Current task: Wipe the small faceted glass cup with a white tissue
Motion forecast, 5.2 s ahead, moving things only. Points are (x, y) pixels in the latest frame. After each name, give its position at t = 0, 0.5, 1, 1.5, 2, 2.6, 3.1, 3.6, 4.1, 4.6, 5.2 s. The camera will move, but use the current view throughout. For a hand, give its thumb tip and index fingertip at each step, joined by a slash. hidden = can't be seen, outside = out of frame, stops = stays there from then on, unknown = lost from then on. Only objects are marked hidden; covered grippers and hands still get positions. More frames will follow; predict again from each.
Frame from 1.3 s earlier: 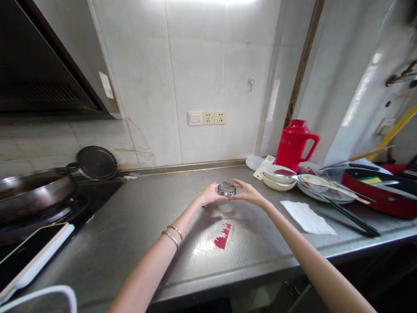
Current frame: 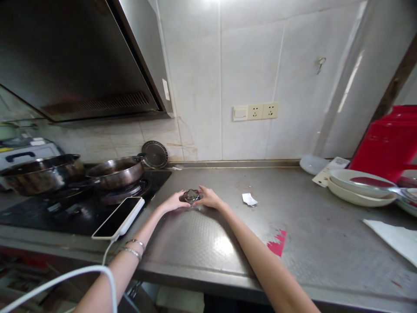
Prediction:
small folded white tissue: (249, 200) (249, 200) (248, 198) (246, 197) (233, 200) (232, 200) (203, 214) (189, 210) (194, 205) stops
left hand: (190, 206)/(191, 193) (190, 209)/(183, 189) (209, 193)/(206, 180) (230, 200)/(229, 194) (234, 196)/(235, 193) (232, 202)/(230, 199) (204, 220)/(204, 201) (186, 213)/(181, 216) (186, 206)/(185, 204) (197, 210)/(189, 192) (193, 208)/(191, 194)
right hand: (193, 206)/(197, 185) (195, 205)/(199, 184) (238, 194)/(236, 186) (245, 198)/(241, 188) (233, 195)/(230, 182) (232, 196)/(228, 195) (201, 218)/(203, 218) (199, 210)/(197, 210) (203, 202)/(200, 197) (196, 209)/(194, 194) (198, 206)/(193, 193)

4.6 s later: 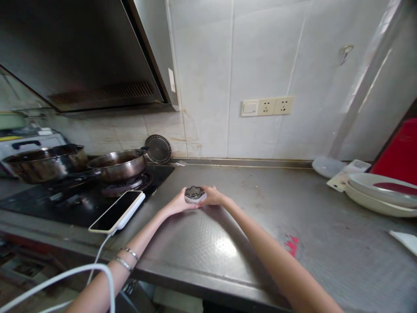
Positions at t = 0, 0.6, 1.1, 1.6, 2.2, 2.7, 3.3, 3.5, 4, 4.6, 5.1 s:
small faceted glass cup: (194, 194) (195, 193) (219, 186) (260, 192) (261, 193) (260, 195) (260, 196) (260, 197) (263, 199) stops
small folded white tissue: (194, 201) (195, 200) (216, 193) (253, 200) (253, 201) (253, 203) (253, 204) (253, 204) (256, 204) (259, 196) (260, 184)
left hand: (199, 208)/(191, 188) (195, 205)/(193, 191) (216, 199)/(216, 185) (253, 205)/(253, 189) (252, 207)/(253, 192) (253, 209)/(250, 192) (253, 210)/(250, 192) (253, 210)/(250, 191) (256, 205)/(239, 179) (249, 185)/(241, 170) (262, 192)/(252, 178)
right hand: (198, 207)/(196, 191) (200, 204)/(195, 190) (222, 198)/(216, 183) (260, 203)/(254, 187) (259, 206)/(253, 191) (259, 208)/(253, 193) (259, 208)/(253, 193) (259, 208)/(254, 191) (264, 200)/(263, 200) (268, 190)/(270, 190) (271, 182)/(277, 182)

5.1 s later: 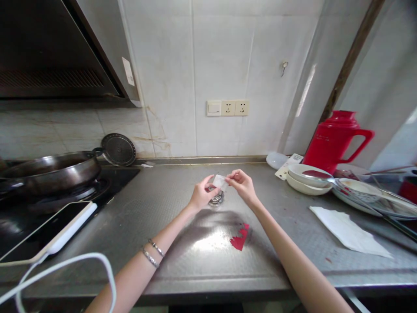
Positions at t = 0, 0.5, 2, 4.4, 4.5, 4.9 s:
small faceted glass cup: (216, 197) (216, 197) (213, 193) (211, 192) stops
left hand: (220, 189)/(214, 176) (217, 184)/(217, 182) (220, 201)/(212, 185) (220, 201)/(214, 188) stops

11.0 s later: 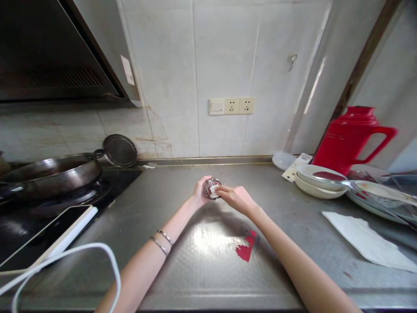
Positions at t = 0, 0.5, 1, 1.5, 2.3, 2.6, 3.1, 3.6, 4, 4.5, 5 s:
small folded white tissue: (214, 190) (209, 186) (217, 189) (214, 198) (217, 193) (219, 190) (212, 192) (215, 194) (220, 196) (214, 192) (218, 194)
right hand: (223, 196)/(217, 197) (215, 201)/(207, 197) (215, 199)/(214, 197) (218, 202)/(213, 200) (213, 199)/(214, 199) (224, 198)/(216, 197) (220, 205)/(213, 201) (209, 202)/(209, 197) (221, 201)/(213, 194) (224, 204)/(218, 202) (213, 199)/(215, 203)

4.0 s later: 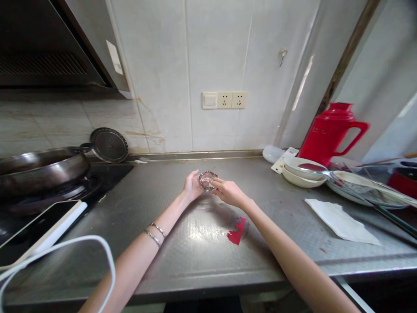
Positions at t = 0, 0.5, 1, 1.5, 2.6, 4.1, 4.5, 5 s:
small folded white tissue: (212, 188) (207, 185) (210, 185) (215, 183) (211, 183) (213, 188) (213, 189) (207, 181)
right hand: (213, 192)/(206, 186) (216, 195)/(210, 194) (205, 191)/(207, 195) (216, 190)/(211, 189) (208, 191)/(210, 191) (214, 192)/(211, 190) (217, 194)/(212, 195) (206, 193)/(204, 190)

